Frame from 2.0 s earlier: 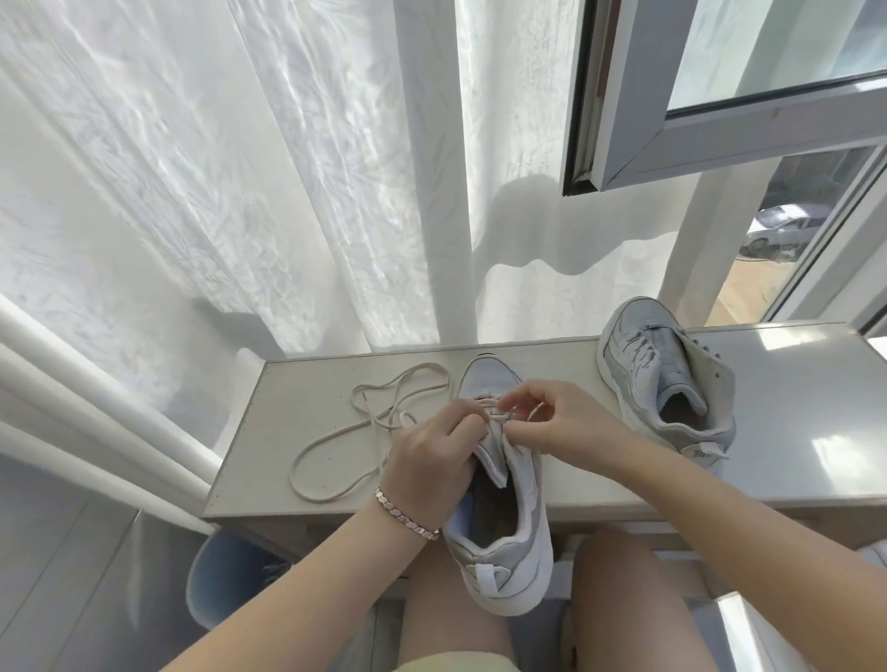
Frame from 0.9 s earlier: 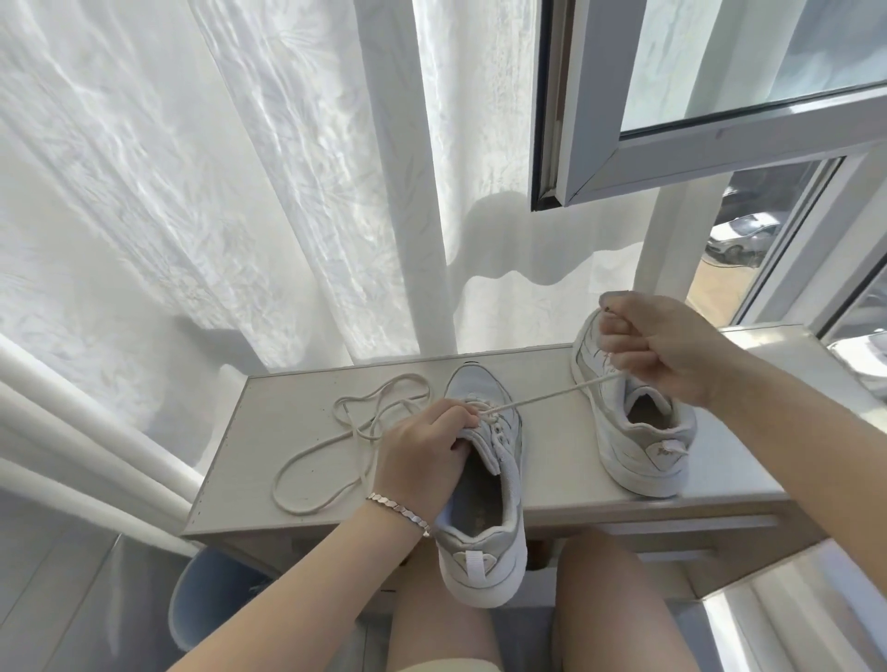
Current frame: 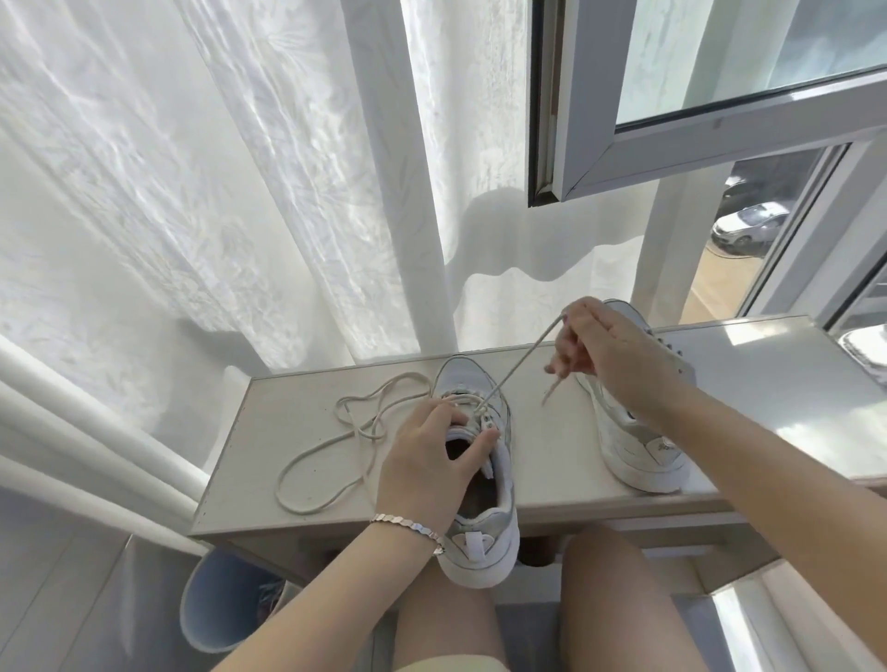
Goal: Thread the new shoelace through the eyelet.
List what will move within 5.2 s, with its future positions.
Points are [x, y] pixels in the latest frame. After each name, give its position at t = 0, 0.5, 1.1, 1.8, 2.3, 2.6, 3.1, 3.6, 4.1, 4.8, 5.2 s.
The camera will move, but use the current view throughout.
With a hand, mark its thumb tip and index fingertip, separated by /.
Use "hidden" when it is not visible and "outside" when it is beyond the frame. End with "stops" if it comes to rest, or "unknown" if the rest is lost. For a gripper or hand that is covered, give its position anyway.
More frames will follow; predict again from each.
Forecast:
white sneaker: [477, 474] [472, 479] [475, 476] [475, 476] [468, 460] [469, 463] [466, 462] stops
white shoelace: [524, 359] [568, 341] [551, 321] [515, 336] [528, 405] [524, 394] [516, 392] [522, 411] [513, 400] [496, 406] [479, 404]
left hand: [494, 424]/[472, 417] [509, 402]/[509, 402] [575, 404]/[566, 389] [520, 366]/[500, 351] [487, 459]/[479, 439] [502, 455]/[487, 423] [494, 450]/[487, 425] [495, 453]/[489, 428] [490, 451]/[486, 429] [495, 452]/[485, 439] [489, 451]/[485, 443]
right hand: [565, 305]/[563, 331] [627, 279]/[632, 316] [574, 308]/[577, 316] [518, 387]/[513, 402] [505, 422]/[503, 411] [494, 415]/[495, 405] [488, 424]/[488, 416] [487, 430]/[485, 421] [477, 423]/[482, 419] [477, 439]/[460, 427] [478, 425]/[470, 430]

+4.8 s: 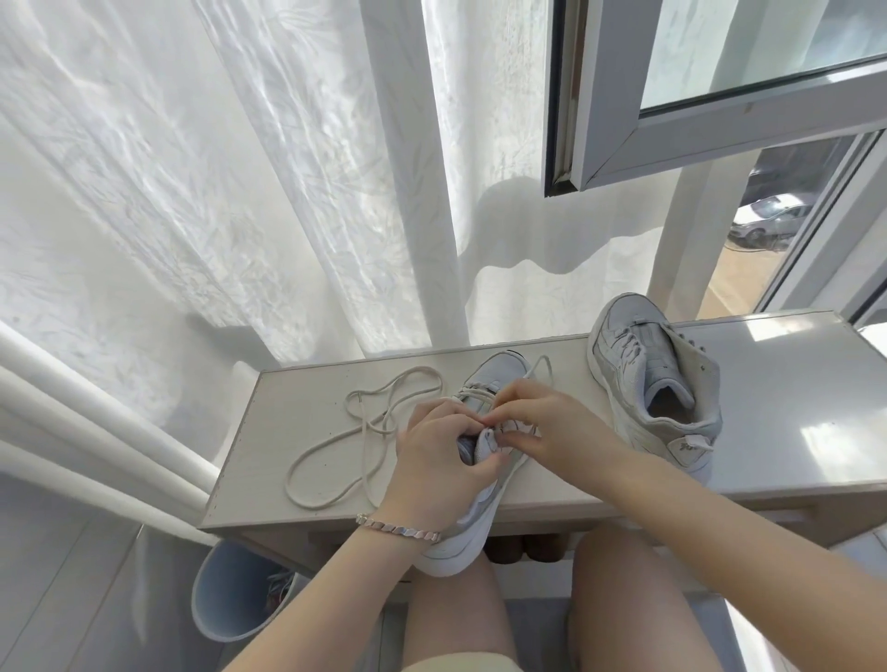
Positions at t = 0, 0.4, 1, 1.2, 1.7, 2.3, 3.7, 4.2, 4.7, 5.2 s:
white sneaker: [478, 460] [476, 461] [485, 452] [487, 451] [486, 450] [486, 450] [488, 455] [483, 453] [511, 462] [505, 462]
white shoelace: [510, 402] [492, 400] [523, 397] [560, 405] [516, 408] [549, 439] [529, 402] [499, 396] [434, 374] [422, 376]
left hand: [511, 450]/[499, 435] [504, 448]/[499, 440] [508, 417]/[497, 457] [511, 415]/[499, 453] [519, 413]/[502, 454] [514, 413]/[500, 451] [458, 394]/[462, 377] [454, 432]/[437, 441] [425, 295]/[445, 298] [376, 333]/[388, 329]
right hand: [491, 435]/[473, 423] [492, 421]/[484, 426] [588, 344]/[583, 350] [602, 340]/[599, 357] [492, 396]/[514, 423] [549, 382]/[580, 430] [541, 404]/[551, 433] [497, 430]/[519, 429] [450, 399]/[446, 370] [480, 382]/[477, 419]

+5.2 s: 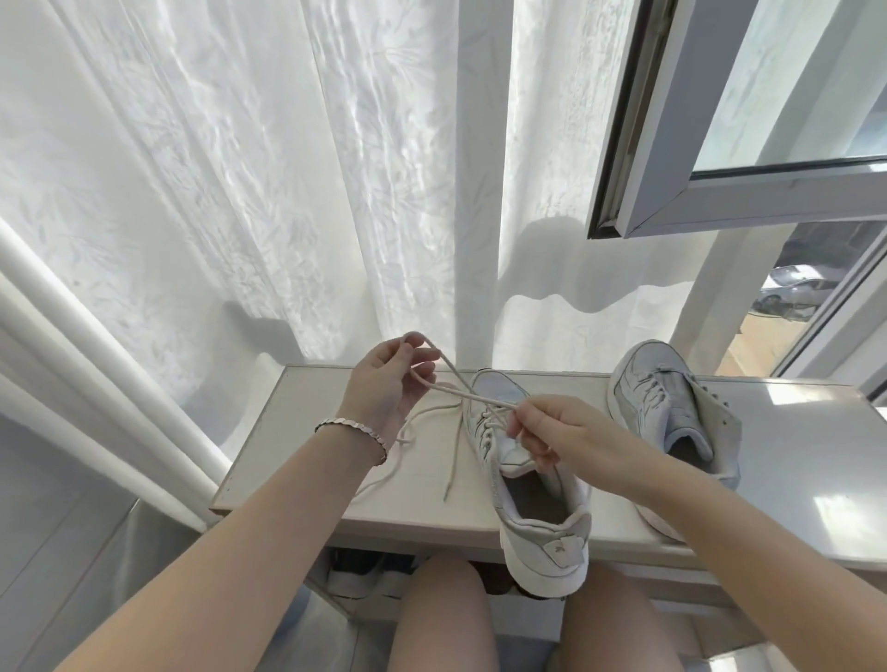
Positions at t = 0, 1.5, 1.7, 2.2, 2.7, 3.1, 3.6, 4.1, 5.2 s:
white shoelace: [457, 391] [486, 432] [486, 437] [488, 438] [489, 438] [487, 435] [491, 437] [495, 451] [525, 431]
left hand: [415, 344]/[428, 342] [482, 445]/[481, 436] [493, 448]/[490, 437] [495, 451]/[494, 442] [494, 453]/[496, 450] [495, 457]/[506, 447] [501, 458]/[506, 452] [506, 460]/[517, 442] [504, 430]/[520, 437]
right hand: [511, 405]/[506, 440] [508, 463]/[492, 437] [510, 471]/[494, 441] [511, 473]/[493, 443] [510, 472]/[494, 442] [516, 473]/[494, 451] [514, 476]/[493, 450] [508, 479]/[511, 446] [506, 464]/[517, 476]

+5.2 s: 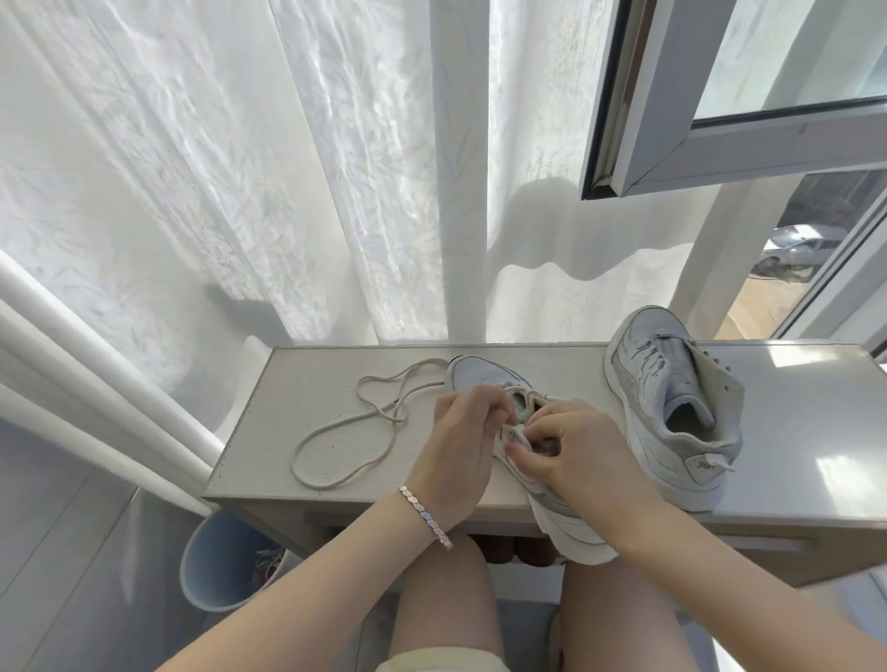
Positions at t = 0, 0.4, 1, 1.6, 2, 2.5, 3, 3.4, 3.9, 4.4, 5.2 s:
white sneaker: [534, 456] [529, 449] [544, 430] [525, 445] [521, 446] [533, 450] [527, 447] [527, 447] [533, 445] stops
white shoelace: [518, 406] [512, 408] [570, 380] [539, 402] [496, 395] [551, 410] [579, 366] [568, 381] [554, 410] [565, 416] [585, 412]
left hand: [497, 406]/[514, 413] [490, 388]/[498, 377] [517, 411]/[505, 380] [482, 416]/[485, 407] [481, 415]/[479, 414] [488, 414]/[487, 423] [565, 366]/[581, 363] [522, 351]/[528, 325] [528, 412]/[516, 389] [556, 409]/[534, 452] [566, 426]/[558, 430]
right hand: [501, 440]/[513, 452] [487, 405]/[493, 430] [646, 306]/[596, 371] [547, 390]/[551, 390] [500, 395]/[501, 414] [606, 370]/[603, 424] [600, 343]/[601, 387] [602, 443]/[603, 470] [535, 429]/[548, 445] [579, 419]/[588, 438] [591, 393]/[576, 406]

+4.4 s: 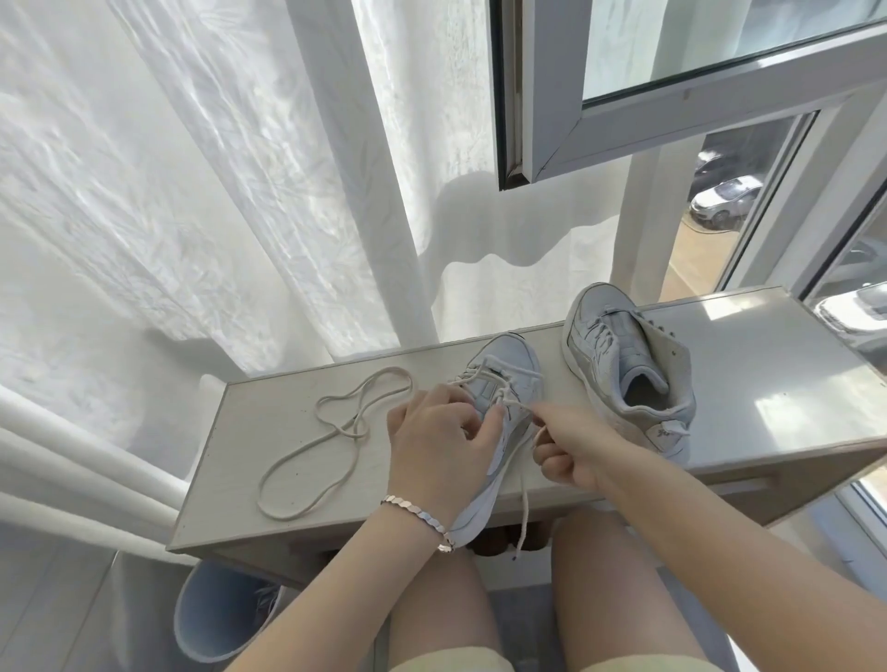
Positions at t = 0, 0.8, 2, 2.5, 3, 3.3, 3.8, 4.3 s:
white shoelace: [514, 403] [524, 398] [530, 393] [529, 397] [526, 399] [526, 400] [522, 398] [529, 400]
left hand: [498, 400]/[482, 446] [509, 414]/[504, 420] [511, 416]/[506, 423] [502, 429]/[507, 426] [498, 436]/[505, 432] [500, 435]/[507, 432] [500, 433]/[505, 429] [499, 432]/[506, 425]
right hand: [529, 404]/[537, 422] [528, 378]/[515, 394] [514, 415]/[514, 410] [511, 418]/[504, 414] [515, 422]/[504, 421] [518, 423]/[502, 426] [511, 420]/[498, 424] [503, 416]/[505, 414]

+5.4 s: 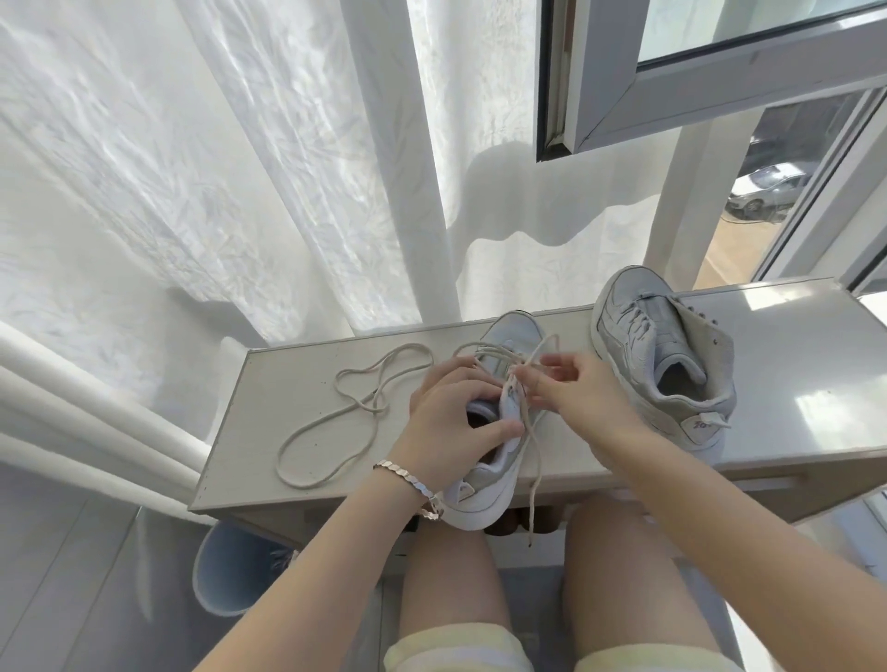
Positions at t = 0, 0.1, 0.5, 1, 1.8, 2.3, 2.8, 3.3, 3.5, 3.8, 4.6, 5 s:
white shoelace: [520, 370] [520, 371] [496, 373] [541, 388] [547, 414] [517, 395] [523, 392] [519, 342] [487, 350] [419, 307] [445, 372] [447, 373]
left hand: [522, 421]/[517, 398] [522, 419]/[517, 397] [516, 414]/[516, 402] [512, 396]/[512, 393] [521, 395]/[513, 384] [526, 399]/[506, 386] [524, 399]/[471, 361] [493, 359]/[515, 380] [418, 359]/[421, 397] [361, 331]/[341, 306] [426, 376]/[425, 364] [454, 381]/[438, 378]
right hand: [511, 368]/[529, 359] [522, 379]/[542, 367] [500, 392]/[498, 394] [601, 308]/[614, 326] [556, 430]/[588, 461] [515, 399]/[535, 427] [530, 390]/[545, 410] [515, 249]/[498, 263] [520, 252]/[500, 267] [480, 356]/[471, 362] [469, 391]/[468, 379] [469, 399]/[467, 388]

